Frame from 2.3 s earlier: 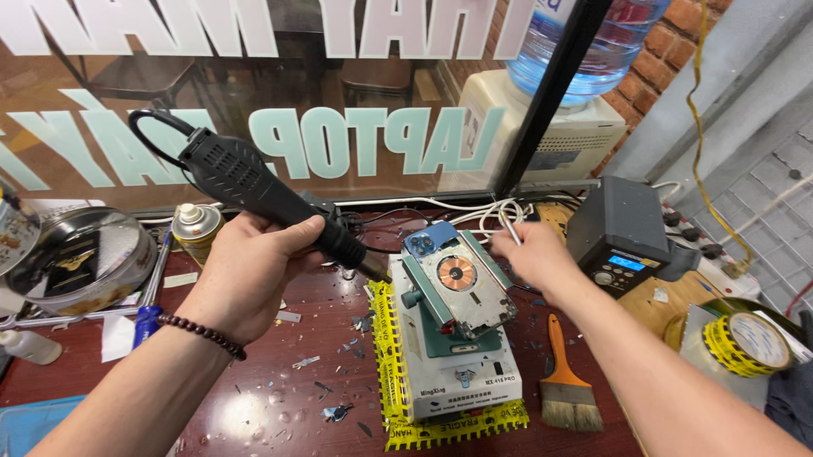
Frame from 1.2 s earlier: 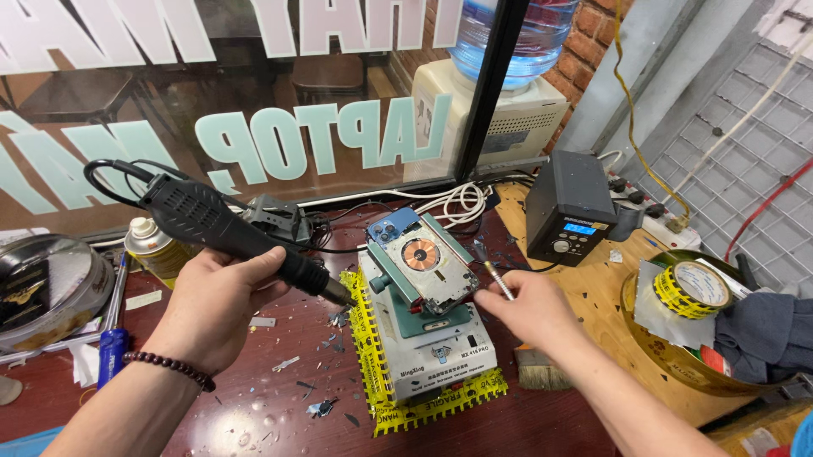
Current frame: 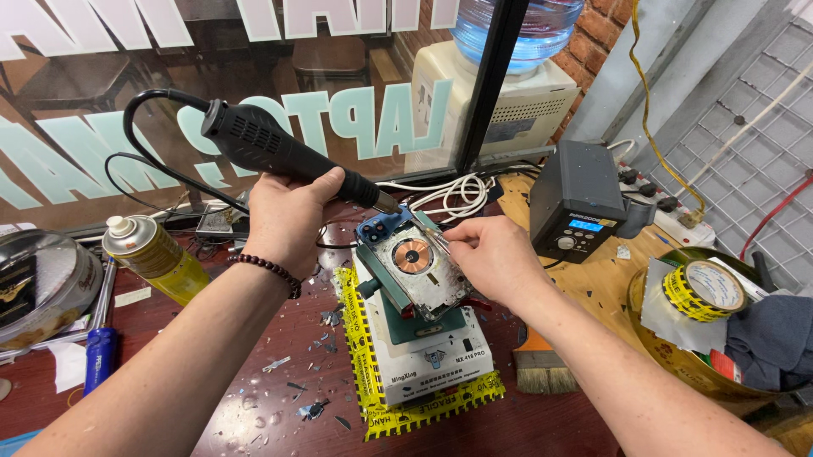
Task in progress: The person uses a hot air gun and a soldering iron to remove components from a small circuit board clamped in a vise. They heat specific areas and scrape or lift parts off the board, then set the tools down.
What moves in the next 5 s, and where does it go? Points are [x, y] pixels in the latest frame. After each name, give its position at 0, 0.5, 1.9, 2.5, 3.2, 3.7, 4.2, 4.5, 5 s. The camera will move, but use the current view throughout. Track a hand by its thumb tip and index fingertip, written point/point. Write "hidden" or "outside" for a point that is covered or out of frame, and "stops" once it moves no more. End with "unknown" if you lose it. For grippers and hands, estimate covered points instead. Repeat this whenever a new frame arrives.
thin metal scraper knife: [442, 241] [441, 241] [438, 238] [435, 237] [432, 235] [435, 235] [432, 235] [429, 233] [423, 228]
right hand: [454, 246]/[447, 237] [453, 251]/[448, 241] [458, 244]/[447, 236] [453, 244]/[443, 239] [446, 241]/[438, 236] [442, 234]/[432, 232] [449, 245]/[440, 239] [446, 243]/[439, 237] [442, 237]/[434, 232]

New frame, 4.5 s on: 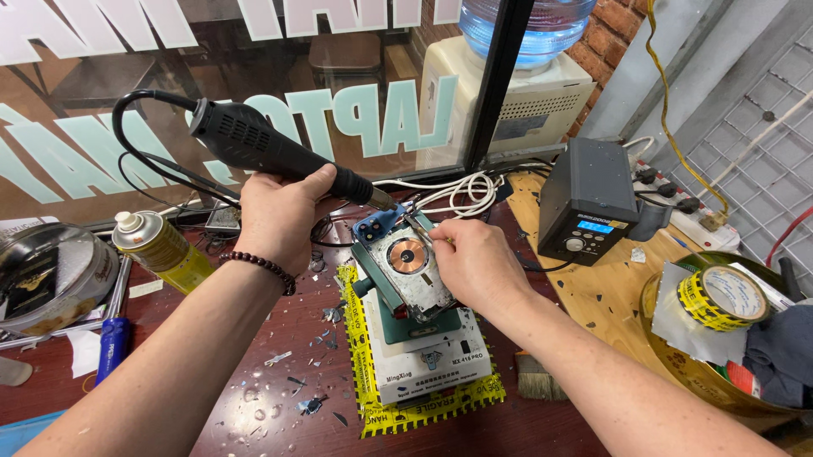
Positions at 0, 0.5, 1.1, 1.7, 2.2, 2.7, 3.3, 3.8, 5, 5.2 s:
black hot air gun: [282, 154] [280, 150] [293, 148] [297, 143] [252, 151] [228, 171] [233, 178] [232, 179] [237, 182] [241, 169]
thin metal scraper knife: [424, 232] [418, 228] [418, 224] [423, 222] [434, 218] [433, 229] [487, 237] [528, 243] [474, 244] [492, 231]
left hand: [329, 169]/[323, 165] [328, 165]/[328, 164] [339, 167]/[335, 165] [345, 160]/[335, 160] [303, 163]/[297, 159] [278, 177]/[276, 174] [282, 184]/[283, 183] [281, 185]/[281, 182] [286, 189]/[286, 187] [290, 179]/[288, 176]
right hand: [441, 243]/[435, 236] [437, 237]/[430, 232] [436, 241]/[429, 241] [435, 231]/[426, 229] [429, 228]/[433, 221] [437, 242]/[435, 229] [436, 224]/[405, 203] [465, 199]/[461, 217] [471, 251]/[479, 245] [487, 239]/[486, 245]

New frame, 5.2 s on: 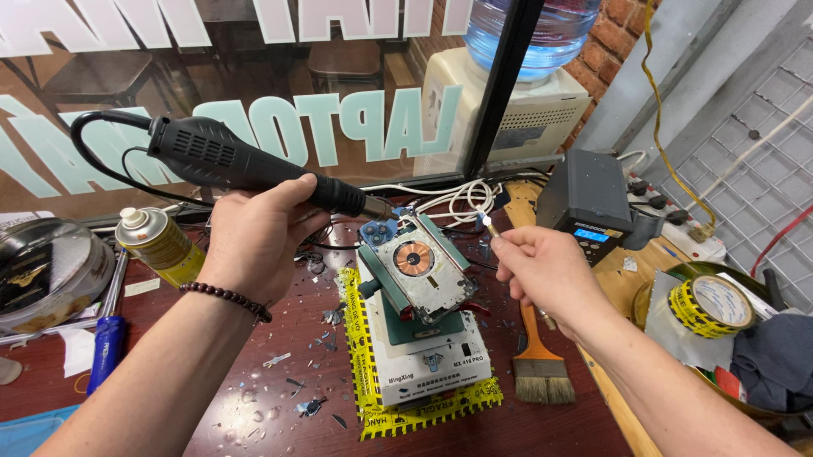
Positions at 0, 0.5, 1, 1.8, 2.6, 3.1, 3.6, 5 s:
black hot air gun: [258, 169] [279, 146] [267, 161] [287, 152] [297, 143] stops
thin metal scraper knife: [497, 236] [465, 231] [436, 226] [437, 210] [436, 212] stops
left hand: [306, 180]/[303, 177] [328, 159]/[321, 153] [314, 170]/[313, 169] [331, 167]/[325, 161] [342, 164]/[337, 161] stops
right hand: [493, 243]/[491, 249] [473, 245]/[468, 228] [449, 236]/[446, 228] [455, 213]/[451, 208] [452, 212]/[448, 212] [446, 219]/[444, 215] stops

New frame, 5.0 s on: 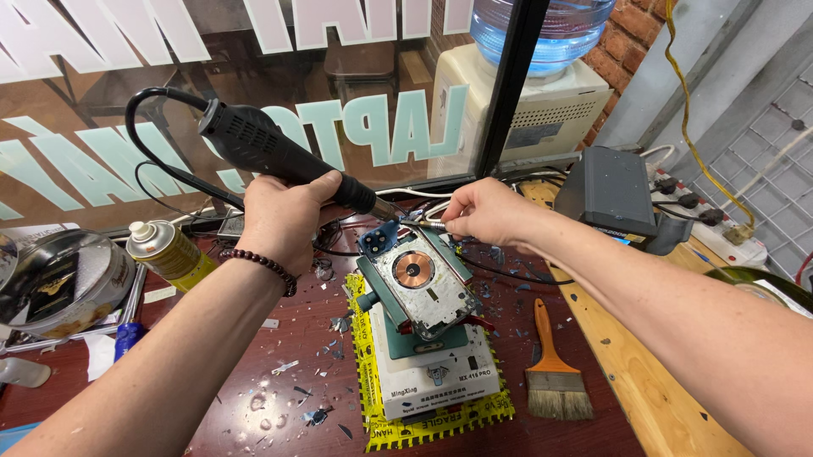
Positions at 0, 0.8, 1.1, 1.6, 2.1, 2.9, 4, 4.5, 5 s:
black hot air gun: [288, 160] [284, 162] [285, 161] [267, 160] [276, 148] [290, 155] [288, 160] [291, 158] [273, 160]
left hand: [335, 176]/[331, 175] [329, 176]/[324, 173] [329, 175]/[327, 176] [308, 169]/[309, 170] [314, 157]/[307, 155] [335, 165]/[321, 162] [331, 168]/[317, 166] [336, 167]/[322, 167] [320, 167]/[304, 168]

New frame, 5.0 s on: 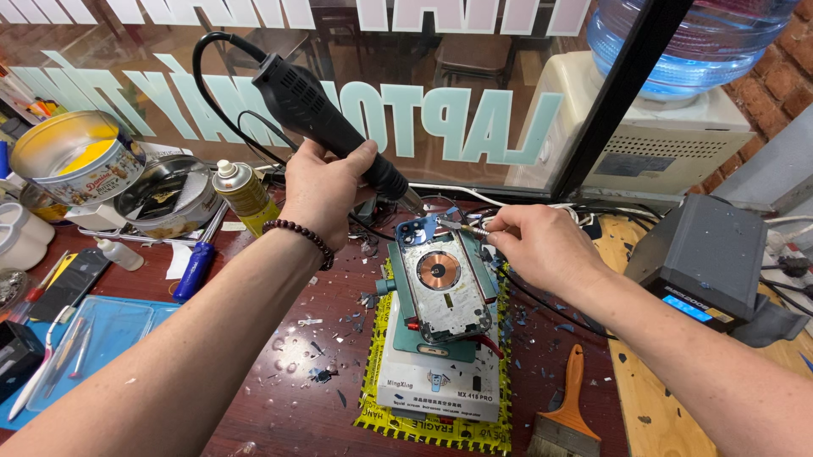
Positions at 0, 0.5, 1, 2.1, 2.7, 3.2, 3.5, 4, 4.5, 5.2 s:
black hot air gun: [332, 129] [332, 134] [337, 137] [325, 136] [326, 137] [332, 145] [309, 139] [309, 139] [315, 125] [309, 128]
thin metal scraper knife: [475, 230] [473, 223] [473, 213] [474, 211] [464, 210] [471, 224] [474, 212] [467, 229] [466, 244] [452, 271]
left hand: [372, 146]/[360, 144] [369, 150]/[359, 148] [374, 150]/[364, 149] [365, 149]/[353, 148] [365, 152]/[353, 151] [367, 156]/[359, 156] [345, 149]/[338, 148] [342, 146]/[338, 148] [341, 138]/[341, 136] [335, 141]/[337, 139]
right hand: [493, 236]/[494, 232] [491, 228]/[491, 221] [489, 214]/[483, 210] [491, 212]/[486, 209] [475, 208]/[471, 209] [487, 223]/[485, 227] [486, 216]/[485, 213] [484, 234]/[480, 224] [475, 251]/[481, 247] [467, 274]/[469, 265]

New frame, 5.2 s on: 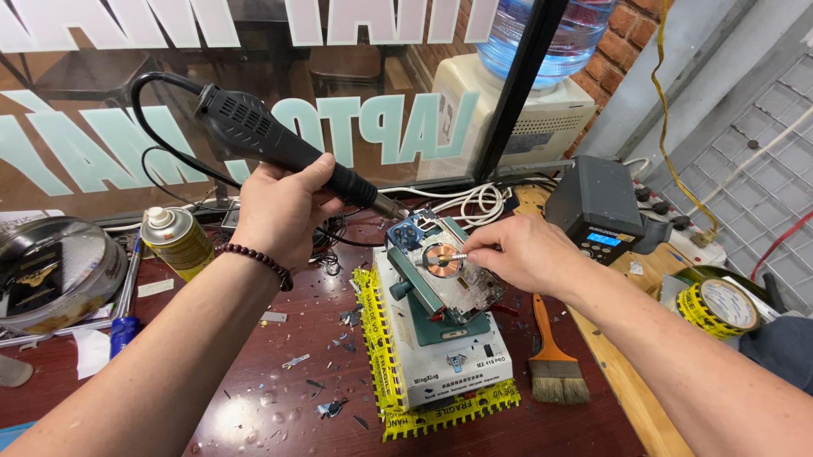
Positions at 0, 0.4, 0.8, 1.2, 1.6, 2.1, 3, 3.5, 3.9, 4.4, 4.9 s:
black hot air gun: [290, 150] [244, 202] [246, 214] [241, 215] [242, 219] [245, 233] [314, 133] [320, 132] [319, 133] [312, 132] [308, 133]
thin metal scraper knife: [457, 256] [464, 239] [454, 247] [454, 273] [460, 260] [455, 266] [450, 218] [449, 226] [450, 225] [447, 230] [452, 221]
left hand: [324, 159]/[319, 157] [275, 207]/[273, 208] [271, 217]/[270, 217] [265, 221]/[265, 221] [270, 234]/[266, 230] [272, 247]/[269, 244] [340, 145]/[337, 142] [348, 147]/[344, 145] [347, 148]/[343, 147] [341, 145]/[338, 145] [337, 145]/[333, 146]
right hand: [475, 255]/[469, 248] [477, 248]/[473, 237] [470, 252]/[462, 244] [472, 275]/[463, 264] [468, 273]/[463, 263] [463, 274]/[461, 263] [464, 222]/[458, 215] [462, 227]/[455, 227] [461, 226]/[457, 227] [461, 233]/[459, 233] [470, 224]/[466, 219]

